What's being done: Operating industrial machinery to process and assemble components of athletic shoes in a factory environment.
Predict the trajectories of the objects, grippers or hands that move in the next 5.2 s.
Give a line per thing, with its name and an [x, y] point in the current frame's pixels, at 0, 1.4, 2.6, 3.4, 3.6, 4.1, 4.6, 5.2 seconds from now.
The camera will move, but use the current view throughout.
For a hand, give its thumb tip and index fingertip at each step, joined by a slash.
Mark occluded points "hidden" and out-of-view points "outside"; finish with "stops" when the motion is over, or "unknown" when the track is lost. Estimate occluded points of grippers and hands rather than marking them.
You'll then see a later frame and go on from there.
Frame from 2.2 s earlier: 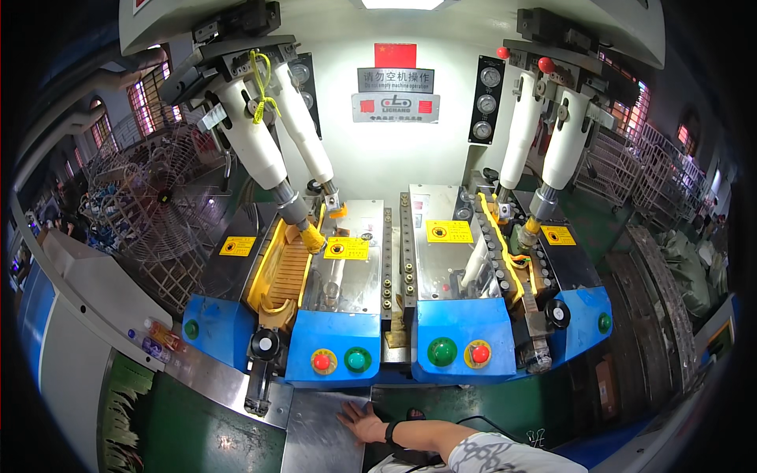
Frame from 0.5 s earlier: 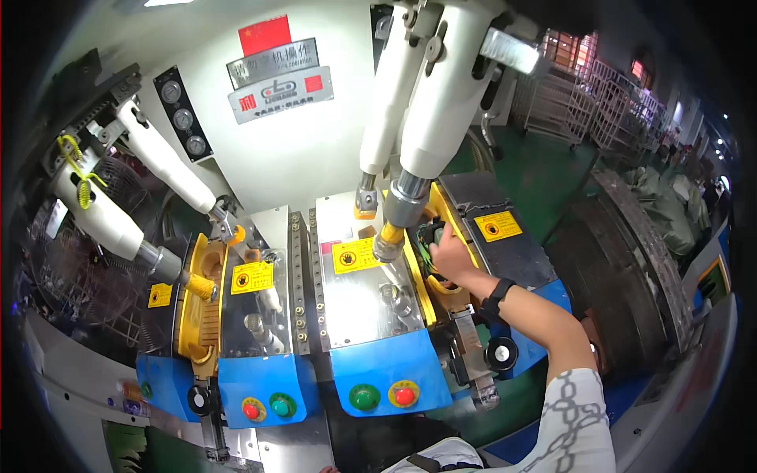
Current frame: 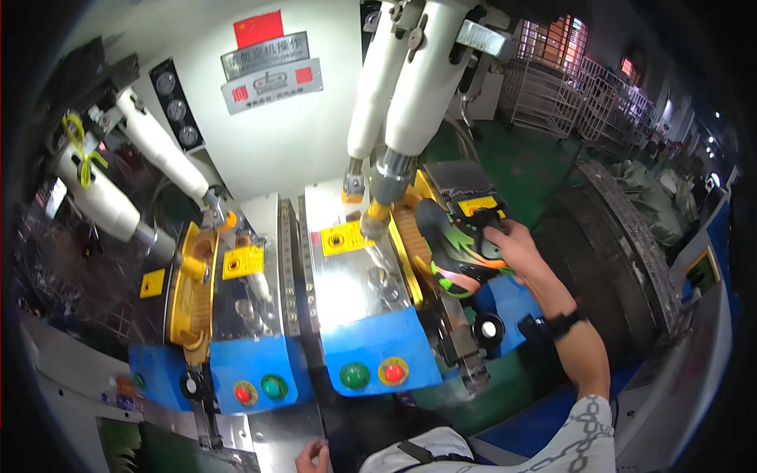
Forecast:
black, green and orange athletic shoe on a last: [461, 246] outside outside outside outside outside outside outside
left hand: [326, 448]/[321, 439] outside unknown
right hand: [485, 231]/[486, 230] outside outside unknown

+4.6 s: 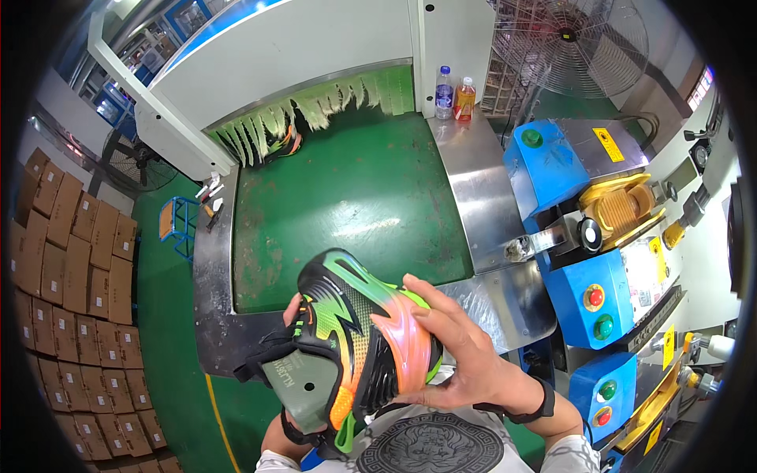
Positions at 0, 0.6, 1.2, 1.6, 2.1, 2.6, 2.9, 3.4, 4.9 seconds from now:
black, green and orange athletic shoe on a last: [352, 345] [371, 355] [376, 354] [389, 331] [391, 304] [389, 316] [390, 318] [414, 318] [305, 333]
left hand: [295, 305]/[341, 286] [295, 303]/[343, 285] [311, 299]/[360, 285] [330, 316]/[392, 312] [308, 370]/[338, 322] [305, 390]/[305, 332] [309, 387]/[313, 337] [322, 385]/[322, 336] [302, 355]/[292, 342]
right hand: [398, 395]/[413, 307] [422, 418]/[433, 352] [426, 412]/[423, 354] [423, 378]/[443, 306] [448, 372]/[476, 288] [452, 374]/[463, 294] [456, 370]/[466, 293] [468, 371]/[472, 301] [339, 375]/[317, 347]

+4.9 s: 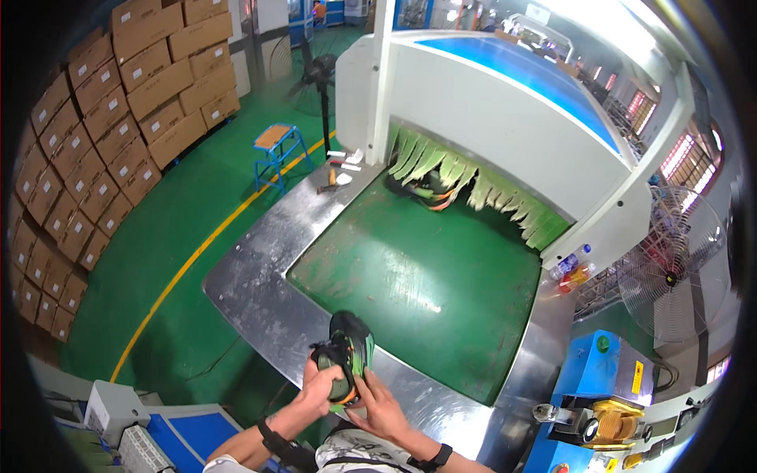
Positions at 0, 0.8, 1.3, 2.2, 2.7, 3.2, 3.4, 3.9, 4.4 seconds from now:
black, green and orange athletic shoe on a last: [348, 355] [331, 344] stops
black, green and orange athletic shoe on a last: [423, 188] [423, 188] [420, 194] [430, 234] stops
left hand: [342, 375]/[338, 356] [349, 303]/[344, 279] [366, 280]/[364, 262] [373, 274]/[377, 264] [416, 438]/[429, 428] outside outside outside outside
right hand: [353, 410]/[360, 378] [431, 348]/[437, 341] [436, 203]/[446, 184] [427, 287]/[438, 275] outside unknown

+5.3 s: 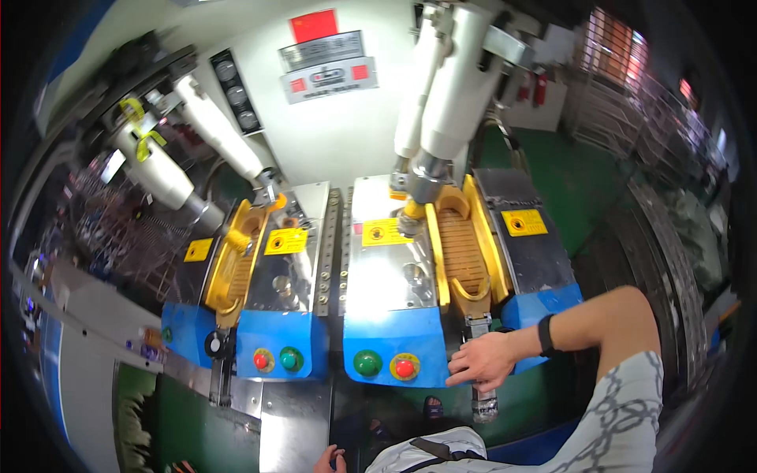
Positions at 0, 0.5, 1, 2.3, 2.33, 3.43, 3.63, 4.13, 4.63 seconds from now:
black, green and orange athletic shoe on a last: [180, 468] [180, 468] [180, 468] [210, 465] [214, 465] [463, 251] [461, 243] stops
black adjustment knob with a white center: [490, 359] hidden hidden [504, 344] [504, 344] [504, 344] [504, 344] [504, 344] [494, 338]
left hand: [340, 458]/[337, 449] outside outside outside/[233, 457] outside/[236, 457] [349, 468]/[339, 460] [340, 458]/[335, 451] [334, 454]/[329, 448] [339, 445]/[334, 439]
right hand: [480, 386]/[453, 383] [385, 464]/[367, 463] [196, 472]/[187, 455] outside/[247, 468] outside/[250, 470] [471, 248]/[482, 231] [470, 241]/[478, 226] [465, 247]/[476, 229] [468, 359]/[455, 344]

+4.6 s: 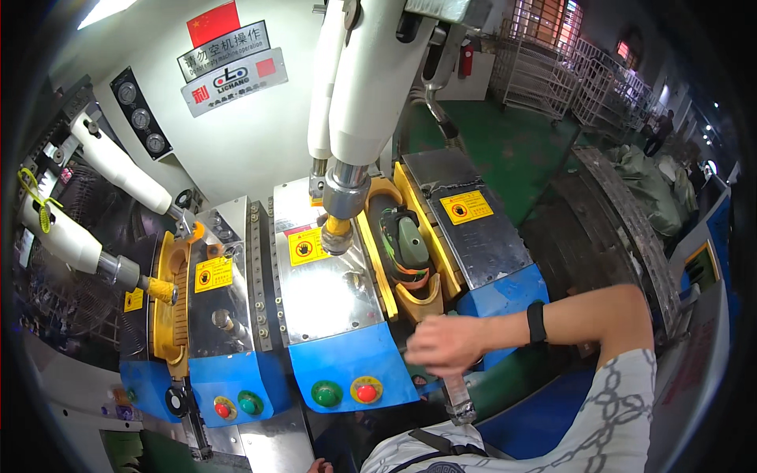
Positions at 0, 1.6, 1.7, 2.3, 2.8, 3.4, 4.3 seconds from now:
left hand: [328, 465]/[322, 459] [330, 455]/[327, 448] [330, 456]/[327, 450] [328, 463]/[325, 456] [325, 469]/[318, 460] outside/[305, 472] outside
right hand: [431, 368]/[414, 358] [303, 387]/[294, 360] [293, 389]/[284, 360] [294, 455]/[284, 437] [331, 451]/[325, 441] [332, 471]/[326, 466] [407, 440]/[413, 433]

